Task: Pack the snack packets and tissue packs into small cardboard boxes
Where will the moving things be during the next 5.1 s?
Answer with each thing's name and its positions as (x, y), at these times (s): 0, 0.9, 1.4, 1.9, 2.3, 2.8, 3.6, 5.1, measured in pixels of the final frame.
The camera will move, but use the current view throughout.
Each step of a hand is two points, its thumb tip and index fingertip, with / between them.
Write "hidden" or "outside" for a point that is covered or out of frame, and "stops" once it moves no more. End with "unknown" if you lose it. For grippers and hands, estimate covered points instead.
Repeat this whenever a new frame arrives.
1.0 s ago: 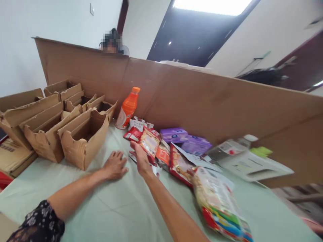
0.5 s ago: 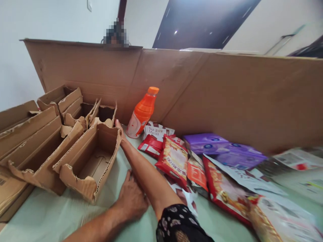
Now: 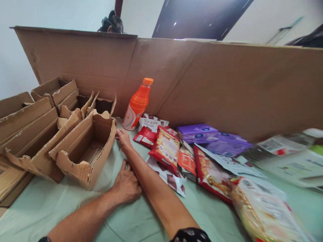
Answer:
left hand: (143, 184)/(148, 173) (142, 182)/(145, 168) (136, 175)/(141, 165) (137, 173)/(139, 163) (142, 173)/(143, 160) (171, 232)/(166, 204) outside outside
right hand: (117, 129)/(113, 131) (110, 144)/(107, 143) (112, 140)/(107, 139) (120, 163)/(119, 156) (152, 183)/(155, 171) (169, 221)/(172, 199) outside (304, 215)/(289, 209)

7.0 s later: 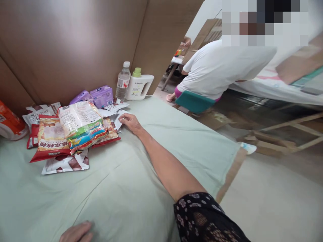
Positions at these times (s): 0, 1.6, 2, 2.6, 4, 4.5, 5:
large colourful snack bag: (82, 124) (82, 124) (82, 124) (82, 124) (96, 134) (163, 183) hidden
small cardboard box: hidden hidden (37, 206) (31, 226) (87, 218) (75, 241) (75, 241)
right hand: (118, 119)/(118, 120) (126, 152)/(122, 146) (129, 154)/(124, 149) (126, 154)/(121, 150) (107, 135)/(110, 130) (160, 177)/(160, 176) unknown

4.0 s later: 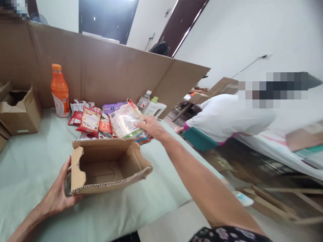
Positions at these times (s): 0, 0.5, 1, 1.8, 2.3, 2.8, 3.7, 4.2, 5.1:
large colourful snack bag: (127, 122) (159, 165) (262, 63) (104, 177) (114, 178) (114, 178) hidden hidden hidden
small cardboard box: (107, 167) (107, 165) (107, 165) (113, 174) (115, 169) (113, 170) (110, 169) (109, 168) (179, 126)
left hand: (80, 189)/(70, 155) (79, 200)/(70, 164) (91, 187)/(90, 173) (82, 200)/(88, 195) (88, 189)/(96, 179) (94, 172)/(93, 145) (87, 172)/(98, 165) (89, 167)/(99, 160) (125, 169)/(126, 159)
right hand: (134, 124)/(135, 123) (158, 161)/(158, 163) (217, 115)/(187, 112) (115, 173)/(108, 169) (147, 169)/(137, 170) (145, 172)/(136, 151) (135, 193)/(125, 165) (133, 183)/(127, 162) (186, 132)/(191, 125)

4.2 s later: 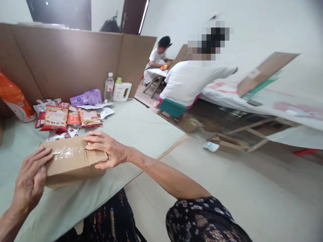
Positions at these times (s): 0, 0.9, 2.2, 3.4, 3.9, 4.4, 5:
small cardboard box: (75, 160) (142, 103) (130, 103) stops
small cardboard box: outside outside outside outside (51, 177) (54, 170) (61, 164)
left hand: (45, 165)/(55, 156) (98, 156)/(99, 147) (104, 165)/(101, 153) outside (15, 220)/(21, 215) outside/(12, 212) (41, 181)/(33, 191)
right hand: (96, 166)/(86, 150) (148, 108)/(151, 101) (126, 151)/(124, 146) (125, 150)/(123, 145) (125, 151)/(124, 145) (117, 141)/(115, 139) (83, 158)/(89, 160)

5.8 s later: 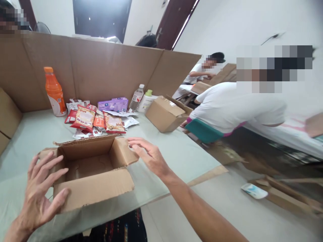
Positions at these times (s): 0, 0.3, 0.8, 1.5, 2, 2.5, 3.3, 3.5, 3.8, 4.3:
small cardboard box: (91, 171) (91, 170) (90, 172) (88, 170) (91, 169) (93, 164) (90, 171) (92, 171) (89, 170) (92, 167)
red snack packet: (114, 124) (114, 124) (115, 128) (104, 115) (81, 167) (82, 163) (96, 159) (97, 157) (100, 156) (99, 166)
white and brown snack packet: (121, 114) (121, 114) (121, 114) (121, 114) (121, 114) (121, 114) (121, 114) (115, 115) (121, 112) (129, 129)
left hand: (65, 188)/(68, 172) (64, 194)/(68, 175) (65, 192)/(69, 174) (66, 188)/(63, 168) (63, 185)/(62, 163) (64, 186)/(69, 167) (84, 203)/(89, 171) (83, 204)/(92, 165) (88, 200)/(97, 157) (92, 198)/(100, 174)
right hand: (132, 146)/(126, 146) (122, 127)/(124, 127) (117, 131)/(123, 132) (131, 142)/(135, 146) (106, 164)/(104, 170) (99, 167)/(95, 161) (127, 118)/(124, 115) (119, 120)/(118, 114) (128, 111)/(125, 113) (132, 132)/(120, 137)

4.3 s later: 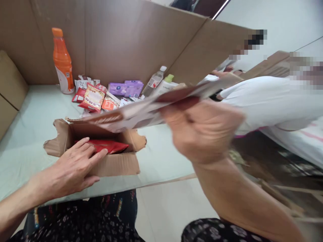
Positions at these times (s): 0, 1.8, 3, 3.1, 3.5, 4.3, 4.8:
small cardboard box: (98, 147) (99, 146) (104, 141) (104, 140) (100, 143) (98, 138) (98, 139)
white and brown snack packet: (151, 111) (104, 140) (102, 139) (102, 139) (102, 139) hidden hidden

